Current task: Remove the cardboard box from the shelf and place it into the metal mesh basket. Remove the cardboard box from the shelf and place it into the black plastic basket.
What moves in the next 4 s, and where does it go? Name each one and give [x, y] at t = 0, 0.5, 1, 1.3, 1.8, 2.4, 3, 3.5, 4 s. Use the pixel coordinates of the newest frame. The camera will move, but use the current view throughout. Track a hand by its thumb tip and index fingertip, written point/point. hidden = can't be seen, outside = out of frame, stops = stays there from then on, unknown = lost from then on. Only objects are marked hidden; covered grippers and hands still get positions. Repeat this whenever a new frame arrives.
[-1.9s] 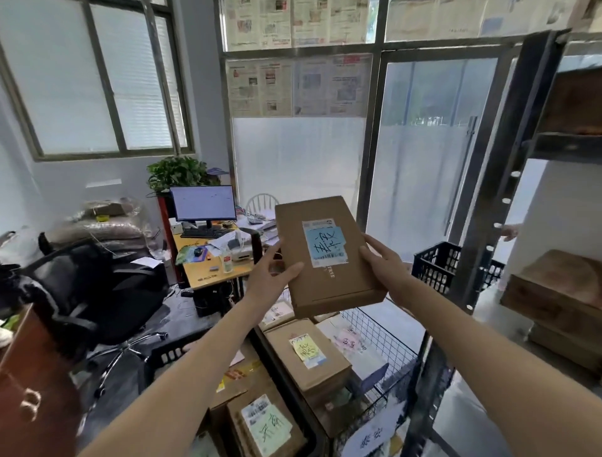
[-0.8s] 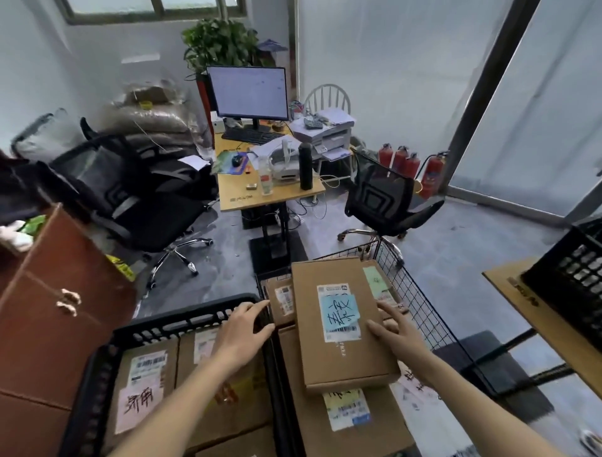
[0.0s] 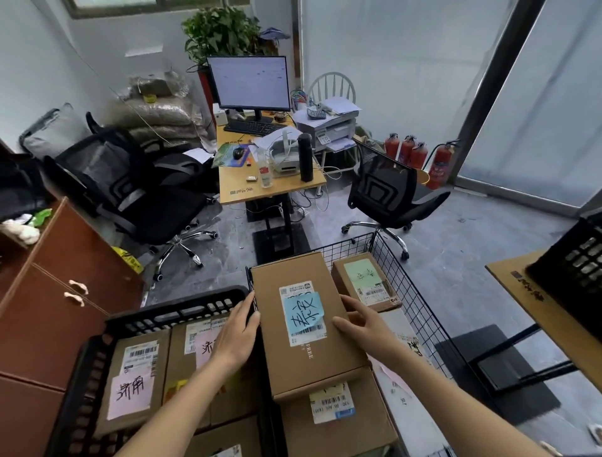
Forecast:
flat cardboard box with blue note: [309, 324] [308, 323] [307, 313] [333, 294] stops
left hand: [258, 310]/[253, 288] [274, 314]/[254, 288] [283, 312]/[262, 280] [314, 357]/[298, 296] unknown
right hand: [334, 318]/[339, 295] [331, 318]/[336, 291] [348, 324]/[356, 293] [384, 388]/[402, 330] unknown

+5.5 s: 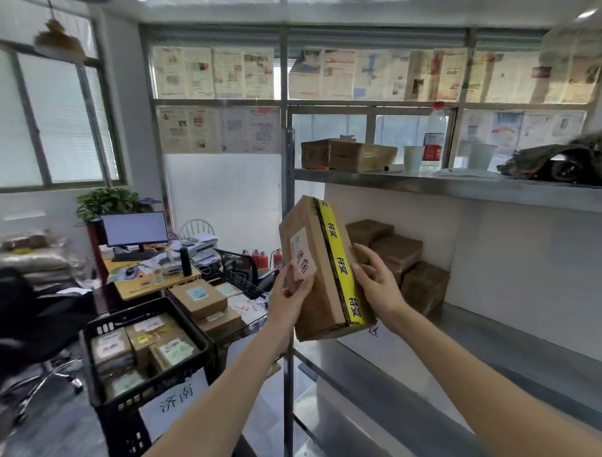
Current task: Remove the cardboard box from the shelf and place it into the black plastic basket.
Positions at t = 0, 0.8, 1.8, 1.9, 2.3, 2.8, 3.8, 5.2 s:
long cardboard box with yellow tape and red print: [325, 269] [190, 267] [146, 312] [149, 315] [160, 323] [157, 316] [155, 307] [149, 293]
left hand: [313, 275]/[295, 262] [170, 279]/[154, 266] [92, 342]/[83, 339] [92, 343]/[84, 341] [128, 331]/[119, 325] [156, 332]/[138, 318] [158, 322]/[140, 314] [177, 307]/[169, 292]
right hand: [355, 266]/[352, 249] [199, 265]/[211, 252] [155, 301]/[163, 297] [156, 304]/[165, 300] [162, 313]/[172, 305] [169, 332]/[171, 309] [167, 321]/[174, 303] [200, 307]/[210, 288]

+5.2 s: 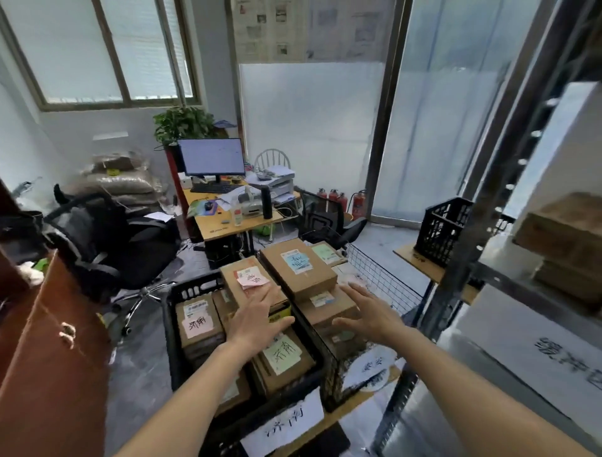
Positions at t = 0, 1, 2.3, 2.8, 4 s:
left hand: [295, 315]/[278, 282] outside outside outside outside

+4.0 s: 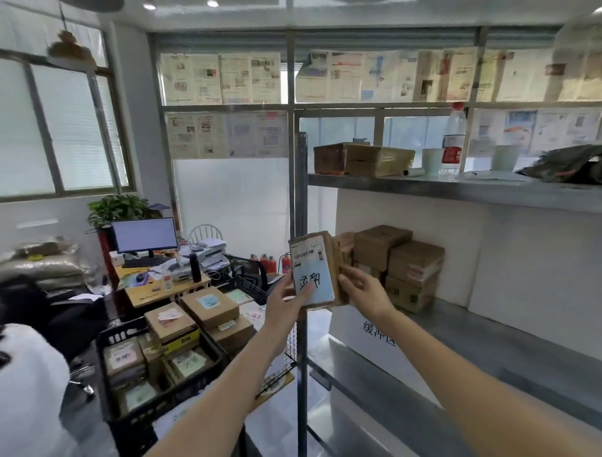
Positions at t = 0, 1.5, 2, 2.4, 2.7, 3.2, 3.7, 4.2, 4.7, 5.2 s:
small taped cardboard box with blue note: [317, 271] [174, 289] [146, 312] [131, 338] [133, 360] [145, 383] [143, 401] [145, 408] [148, 418] [150, 413]
left hand: [315, 284]/[302, 273] [171, 288]/[159, 291] [150, 310]/[126, 315] [107, 344]/[89, 349] [88, 367]/[70, 375] [107, 372]/[94, 378] [107, 381]/[91, 392] [108, 384]/[91, 395] stops
right hand: [339, 277]/[337, 266] [185, 289]/[190, 275] [155, 322]/[158, 298] [145, 347]/[138, 324] [146, 367]/[139, 348] [164, 383]/[134, 377] [160, 402]/[132, 397] [167, 403]/[133, 404] [166, 409]/[141, 411] [159, 405]/[140, 402]

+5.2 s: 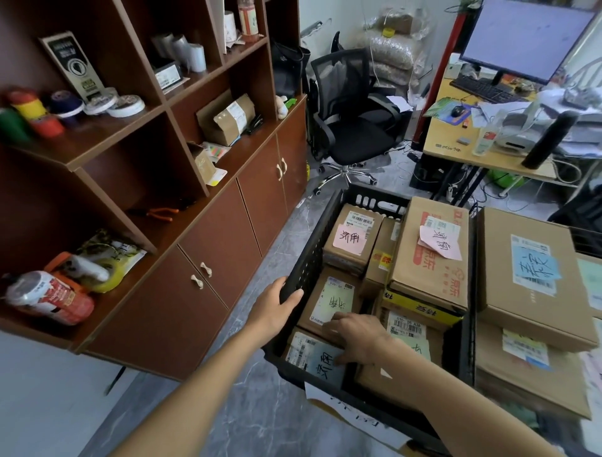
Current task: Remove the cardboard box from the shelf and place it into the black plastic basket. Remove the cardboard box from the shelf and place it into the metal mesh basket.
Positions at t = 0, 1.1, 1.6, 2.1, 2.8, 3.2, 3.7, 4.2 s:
left hand: [302, 288]/[288, 275] outside/[503, 338] unknown
right hand: [331, 360]/[323, 322] outside unknown

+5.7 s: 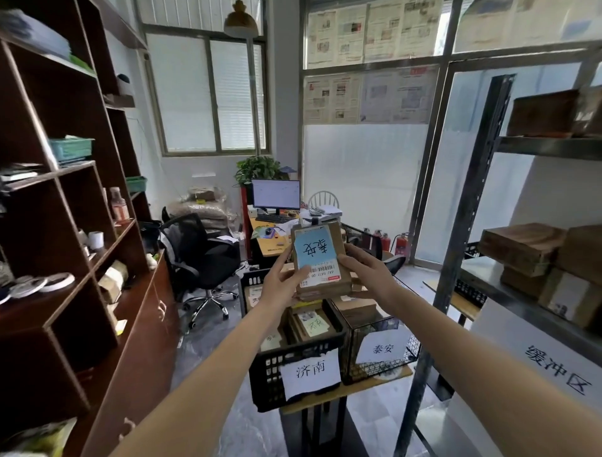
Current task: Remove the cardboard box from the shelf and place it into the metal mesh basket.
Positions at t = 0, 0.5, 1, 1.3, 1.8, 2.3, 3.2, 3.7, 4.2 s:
small cardboard box with red-white sticker and blue note: [320, 260] [381, 253] [387, 267] [385, 265] [394, 275] [381, 292] [376, 319] [377, 325] [376, 324]
left hand: [310, 267]/[292, 246] [329, 251]/[323, 249] [351, 263]/[345, 263] [364, 264]/[362, 263] [385, 277]/[385, 272] [376, 286]/[379, 283] [370, 311]/[372, 309] [370, 318]/[371, 315] [369, 318]/[370, 314]
right hand: [339, 257]/[342, 244] [394, 247]/[394, 243] [397, 262]/[399, 260] [397, 263]/[401, 262] [402, 278]/[410, 278] [412, 278]/[420, 283] [409, 286]/[414, 291] [409, 291]/[414, 296] [405, 290]/[410, 295]

